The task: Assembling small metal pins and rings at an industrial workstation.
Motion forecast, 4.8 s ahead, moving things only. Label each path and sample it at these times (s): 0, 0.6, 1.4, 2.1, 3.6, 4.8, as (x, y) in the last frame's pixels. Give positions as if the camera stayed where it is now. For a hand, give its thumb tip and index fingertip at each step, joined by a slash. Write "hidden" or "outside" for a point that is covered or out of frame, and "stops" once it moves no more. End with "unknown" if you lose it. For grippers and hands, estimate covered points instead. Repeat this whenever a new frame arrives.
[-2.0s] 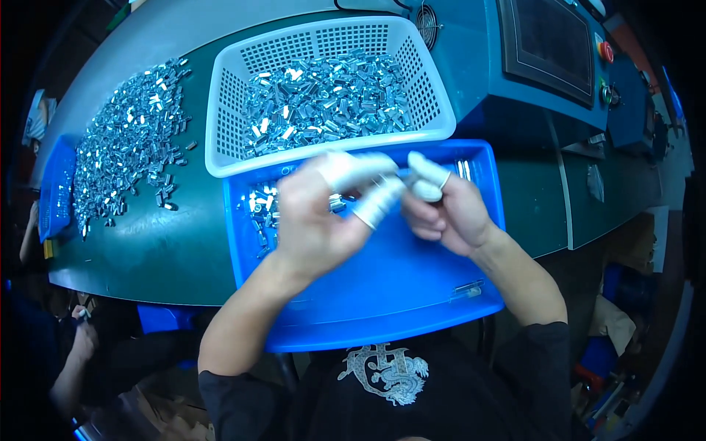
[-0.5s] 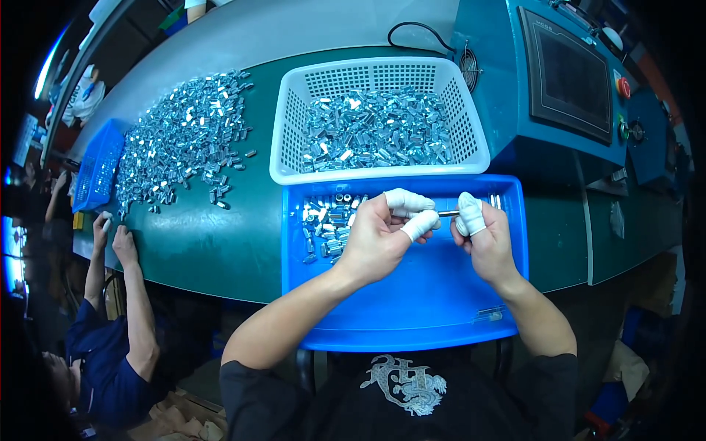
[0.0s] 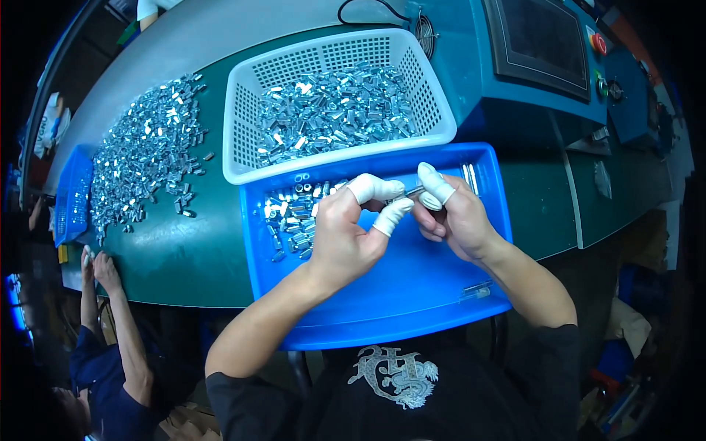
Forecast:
steel gauge pin: (415, 192) (418, 183) (422, 173) hidden (445, 170) (423, 173)
small silver metal sleeve: (397, 198) (413, 212) hidden hidden hidden hidden
left hand: (402, 207)/(395, 193) (421, 216)/(420, 201) (334, 131)/(304, 139) (305, 101)/(287, 97) (424, 177)/(423, 172) (393, 164)/(385, 143)
right hand: (426, 164)/(418, 202) (415, 186)/(392, 220) (441, 153)/(427, 184) unknown

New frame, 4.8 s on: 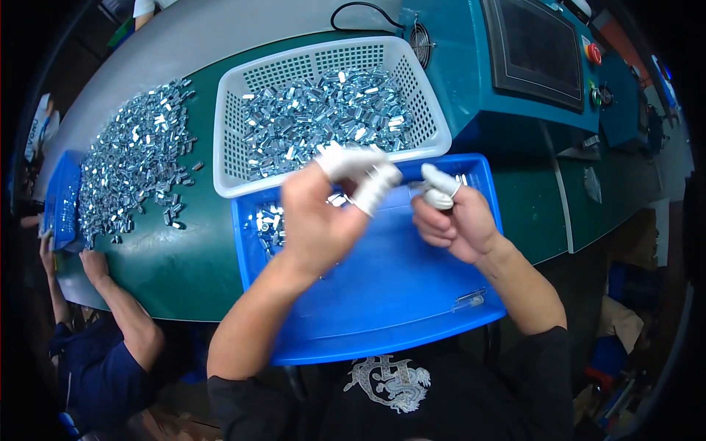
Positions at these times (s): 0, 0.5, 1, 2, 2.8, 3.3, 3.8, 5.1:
steel gauge pin: (418, 186) (427, 188) (428, 182) hidden (429, 169) (430, 174) (431, 180) (404, 212)
left hand: (389, 180)/(381, 158) (351, 208)/(352, 204) (405, 205)/(400, 196) (414, 213)/(419, 196) (350, 155)/(341, 129) (382, 199)/(381, 191) (358, 228)/(359, 219) (388, 223)/(383, 207)
right hand: (432, 166)/(439, 217) (445, 163)/(454, 216) (448, 163)/(446, 206) (441, 177)/(431, 201) (448, 153)/(450, 201) (457, 163)/(462, 192) (454, 160)/(434, 192) (420, 188)/(425, 238)

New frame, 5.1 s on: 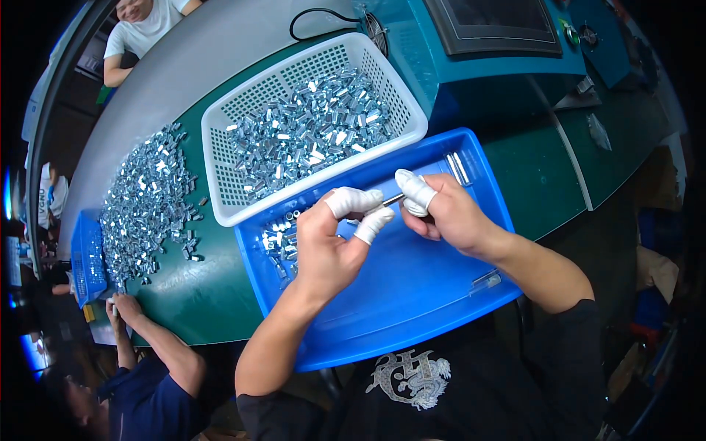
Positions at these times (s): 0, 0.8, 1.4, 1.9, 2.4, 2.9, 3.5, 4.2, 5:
steel gauge pin: (394, 200) (401, 200) (405, 203) (400, 181) (412, 171) (406, 182) (405, 202) (401, 208) (416, 163)
small silver metal sleeve: (375, 208) (388, 207) (390, 215) (351, 183) hidden hidden hidden hidden hidden
small silver metal sleeve: hidden hidden hidden hidden hidden (374, 198) (393, 204) (386, 213) (347, 162)
left hand: (383, 213)/(374, 199) (390, 216)/(384, 205) (410, 219)/(384, 173) (362, 189)/(353, 175) (372, 223)/(349, 211) (367, 208)/(373, 189) (389, 209)/(392, 197) (390, 220)/(387, 205) (357, 170)/(349, 150)
right hand: (403, 174)/(420, 221) (403, 177)/(415, 221) (404, 171)/(417, 220) (414, 159)/(409, 198) (427, 147)/(417, 184) (424, 151)/(436, 201) (412, 186)/(412, 216) (413, 187)/(409, 217) (430, 139)/(421, 178)

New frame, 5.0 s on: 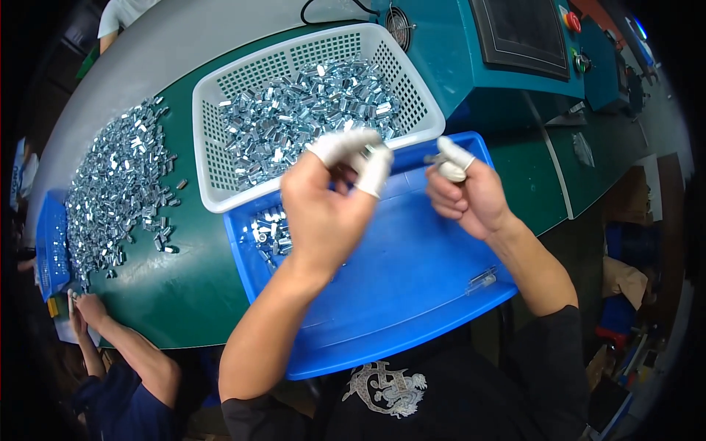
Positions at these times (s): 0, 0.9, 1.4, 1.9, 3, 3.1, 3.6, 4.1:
steel gauge pin: (432, 160) (402, 162) (417, 167) (423, 158) (435, 140) (426, 151) (413, 165) (417, 161)
left hand: (381, 159)/(376, 136) (380, 199)/(382, 185) (392, 180)/(396, 167) (388, 187)/(393, 169) (362, 180)/(348, 150) (348, 229)/(342, 215) (360, 214)/(352, 208) (376, 219)/(370, 213)
right hand: (447, 138)/(438, 175) (425, 136)/(419, 182) (437, 145)/(423, 175) (421, 153)/(410, 192) (449, 126)/(439, 157) (443, 131)/(439, 171) (435, 143)/(420, 182) (441, 137)/(425, 175)

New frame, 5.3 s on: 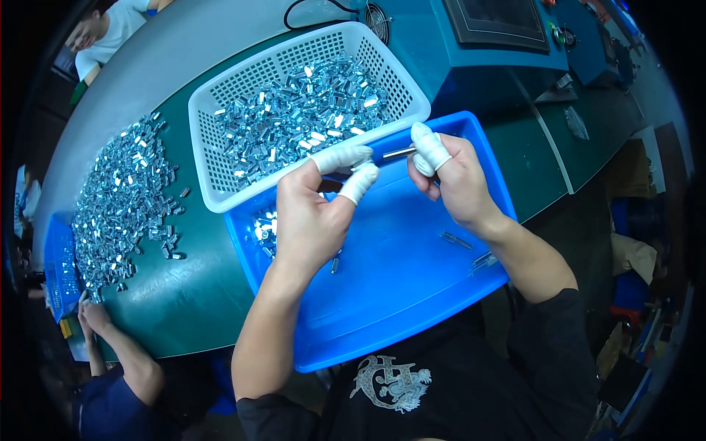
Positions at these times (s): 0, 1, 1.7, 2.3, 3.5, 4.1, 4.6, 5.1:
steel gauge pin: (399, 153) (390, 173) (389, 148) (391, 158) (398, 166) (398, 176) (401, 159) (404, 143)
small silver metal sleeve: (362, 164) (375, 176) (337, 131) hidden hidden hidden hidden hidden
small silver metal sleeve: hidden hidden hidden hidden (376, 170) (383, 180) (389, 186) hidden
left hand: (375, 175)/(365, 157) (387, 187)/(368, 144) (335, 146)/(334, 124) (334, 250)/(331, 235) (379, 179)/(377, 165) (389, 193)/(385, 176) (402, 193)/(395, 167) (337, 171)/(328, 167)
right hand: (421, 128)/(425, 178) (399, 142)/(390, 190) (407, 128)/(385, 158) (409, 132)/(419, 177) (412, 141)/(415, 189) (407, 149)/(412, 199) (391, 157)/(390, 196) (423, 118)/(401, 149)

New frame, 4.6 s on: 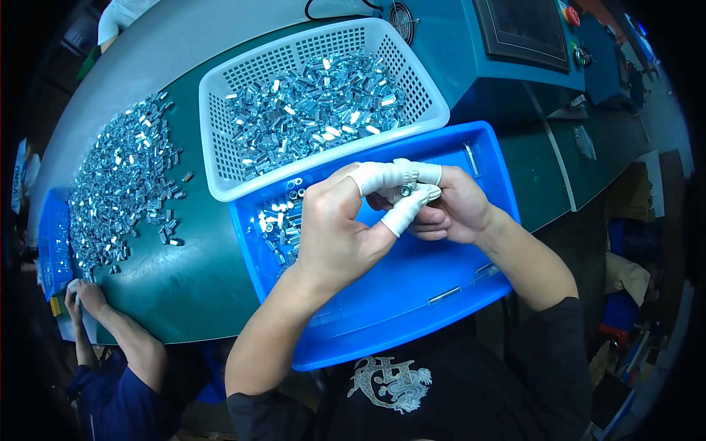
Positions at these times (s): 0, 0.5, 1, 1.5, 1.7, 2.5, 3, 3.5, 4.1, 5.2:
steel gauge pin: (418, 163) (422, 148) (417, 159) (418, 172) (419, 176) (420, 162) (421, 154) (418, 159) (414, 163) (403, 168)
small silver metal sleeve: hidden hidden (385, 180) (398, 176) (398, 183) (407, 174) hidden hidden hidden hidden
left hand: (418, 198)/(414, 172) (351, 169)/(342, 164) (392, 192)/(380, 189) (406, 184)/(397, 175) (409, 193)/(399, 181) (414, 192)/(402, 167) (364, 190)/(355, 180) (359, 205)/(361, 195) (401, 179)/(392, 162) (389, 176)/(386, 161)
right hand: (408, 160)/(404, 200) (443, 125)/(418, 154) (441, 134)/(428, 174) (431, 148)/(437, 195) (431, 147)/(424, 188) (422, 140)/(421, 188) (442, 132)/(425, 168) (440, 136)/(431, 178) (437, 142)/(426, 178) (408, 150)/(418, 194)

